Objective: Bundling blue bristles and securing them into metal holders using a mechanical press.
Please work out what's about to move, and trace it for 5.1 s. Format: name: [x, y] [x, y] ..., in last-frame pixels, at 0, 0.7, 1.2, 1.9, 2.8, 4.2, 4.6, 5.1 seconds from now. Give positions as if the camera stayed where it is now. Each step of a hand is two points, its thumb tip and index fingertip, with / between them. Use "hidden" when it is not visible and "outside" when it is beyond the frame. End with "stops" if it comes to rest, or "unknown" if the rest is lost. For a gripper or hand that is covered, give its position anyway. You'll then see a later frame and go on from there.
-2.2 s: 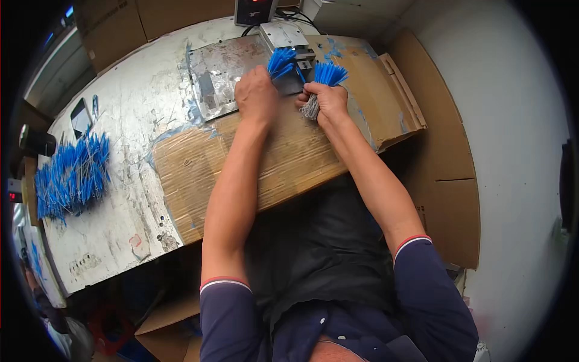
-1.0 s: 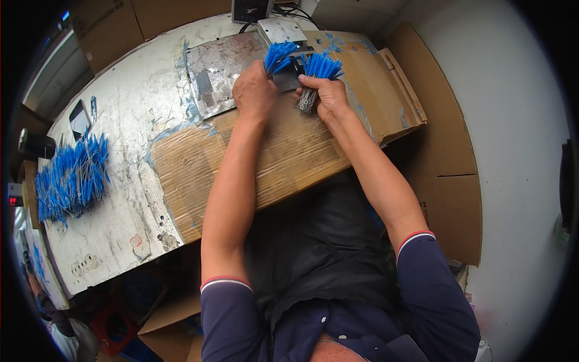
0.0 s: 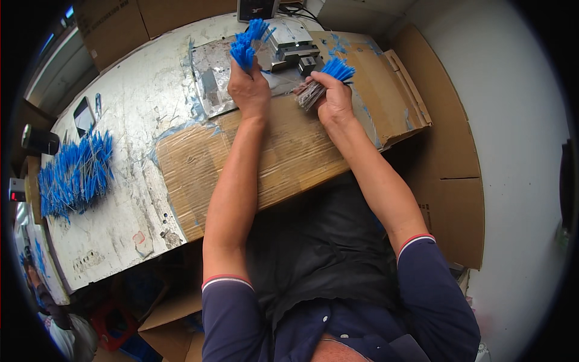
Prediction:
bundle of blue bristle brushes with wire stems: [246, 48] [259, 51] [260, 51] [279, 56] [261, 53] [269, 53] [272, 55] [282, 57]
bundle of blue bristle brushes with wire stems: [327, 81] [317, 76] [322, 73] [323, 77] [315, 69] [321, 71] [319, 71] [322, 77]
left hand: [254, 58]/[251, 58] [267, 61]/[265, 60] [258, 68]/[254, 64] [268, 73]/[265, 69] [258, 70]/[252, 68] [261, 73]/[258, 68] [263, 72]/[261, 67] [269, 76]/[266, 70]
right hand: [314, 72]/[313, 74] [297, 82]/[304, 77] [303, 78]/[309, 78] [309, 79]/[313, 79] [298, 75]/[303, 77] [302, 76]/[306, 76] [303, 72]/[307, 75] [308, 75]/[311, 76]

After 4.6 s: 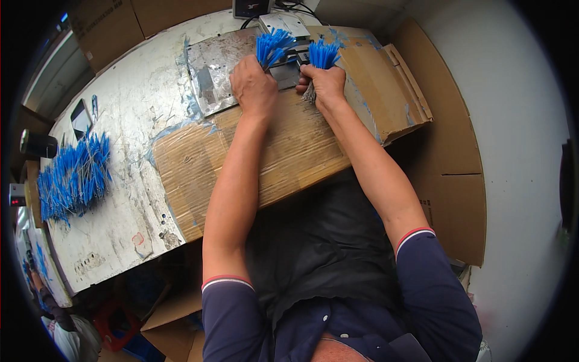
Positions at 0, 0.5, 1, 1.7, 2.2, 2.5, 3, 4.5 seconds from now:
bundle of blue bristle brushes with wire stems: [271, 51] [281, 52] [277, 55] [271, 50] [281, 55] [282, 56] [266, 48] [270, 50]

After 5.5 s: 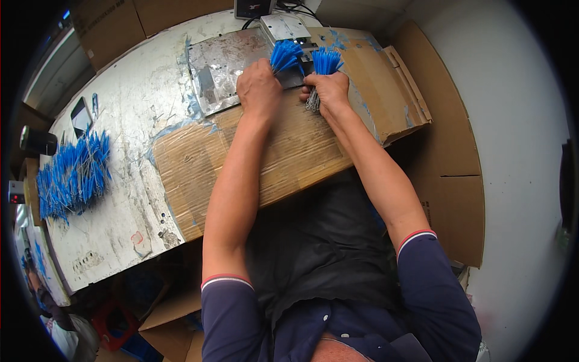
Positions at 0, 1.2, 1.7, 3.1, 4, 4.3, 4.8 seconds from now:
bundle of blue bristle brushes with wire stems: [284, 58] [279, 56] [280, 57] [259, 62] [268, 58] stops
left hand: [269, 74]/[267, 67] [267, 73]/[264, 69] [266, 74]/[265, 68] [257, 76]/[251, 76] [259, 75]/[255, 73] [262, 73]/[254, 70] [261, 72]/[258, 68]

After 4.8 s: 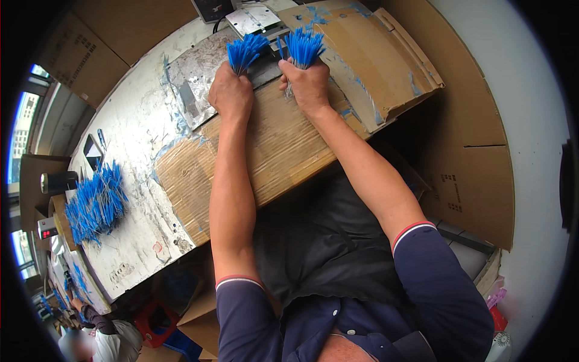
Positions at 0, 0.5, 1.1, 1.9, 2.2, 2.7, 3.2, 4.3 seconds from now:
bundle of blue bristle brushes with wire stems: [243, 54] [235, 64] [257, 65] [206, 69] [208, 69] [246, 60] [253, 59] [236, 57]
bundle of blue bristle brushes with wire stems: [302, 58] [318, 30] [265, 11] [293, 51] [294, 53] [293, 56] [302, 59] [297, 58]
left hand: [239, 73]/[235, 70] [246, 76]/[245, 73] [268, 71]/[267, 77] [221, 66]/[219, 68] [223, 67]/[220, 69] [240, 74]/[236, 67] [244, 76]/[240, 71] [237, 73]/[230, 72]
right hand: [283, 61]/[287, 63] [293, 32]/[299, 34] [244, 30]/[250, 29] [281, 64]/[285, 66] [281, 64]/[286, 67] [281, 61]/[283, 65] [286, 62]/[288, 62] [280, 65]/[285, 64]

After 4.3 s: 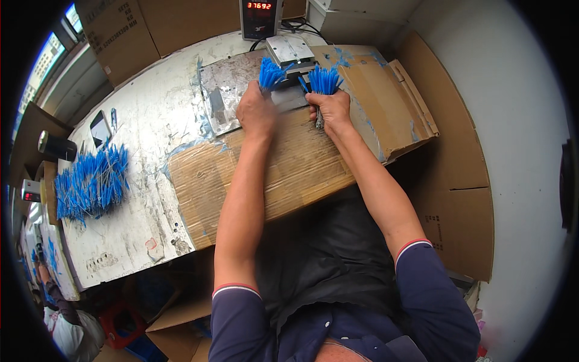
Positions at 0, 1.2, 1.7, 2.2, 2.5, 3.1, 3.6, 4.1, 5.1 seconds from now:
bundle of blue bristle brushes with wire stems: [270, 77] [281, 80] [265, 75] [274, 76] [278, 77] [283, 81] [271, 75] [276, 74] [285, 76]
left hand: [267, 92]/[261, 89] [271, 93]/[267, 90] [262, 90]/[257, 89] [270, 90]/[263, 88] [273, 91]/[267, 89] [272, 94]/[269, 90] [268, 91]/[261, 89] [274, 87]/[269, 82] [282, 86]/[280, 83]
right hand: [307, 94]/[311, 94] [306, 97]/[311, 99] [306, 96]/[310, 98] [307, 91]/[309, 94] [312, 91]/[314, 92] [313, 95]/[314, 94] [307, 98]/[310, 97] [307, 103]/[308, 98] [306, 107]/[308, 104]

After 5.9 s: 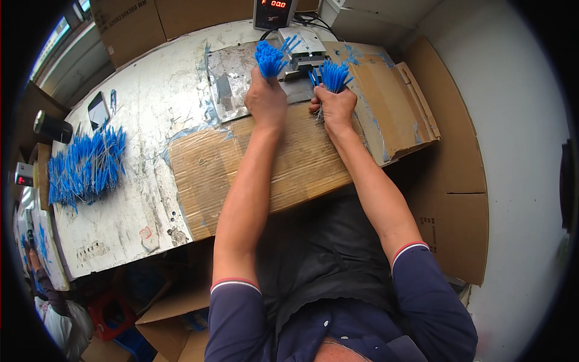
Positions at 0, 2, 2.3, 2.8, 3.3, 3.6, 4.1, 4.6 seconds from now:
bundle of blue bristle brushes with wire stems: [271, 61] [285, 64] [295, 69] [301, 74] [297, 66] [293, 64] [277, 60] [290, 65]
bundle of blue bristle brushes with wire stems: [332, 85] [329, 83] [333, 87] [332, 89] [321, 90] [331, 89] stops
left hand: [273, 75]/[266, 67] [277, 80]/[274, 77] [283, 83]/[281, 81] [285, 86]/[285, 81] [295, 80]/[292, 66] [291, 77]/[287, 64] [277, 76]/[273, 71] [279, 81]/[276, 75]
right hand: [316, 87]/[319, 86] [314, 84]/[316, 87] [320, 85]/[321, 84] [317, 88]/[319, 87] [302, 99]/[307, 94] [309, 94]/[312, 90] [314, 85]/[319, 87] [321, 82]/[322, 86]

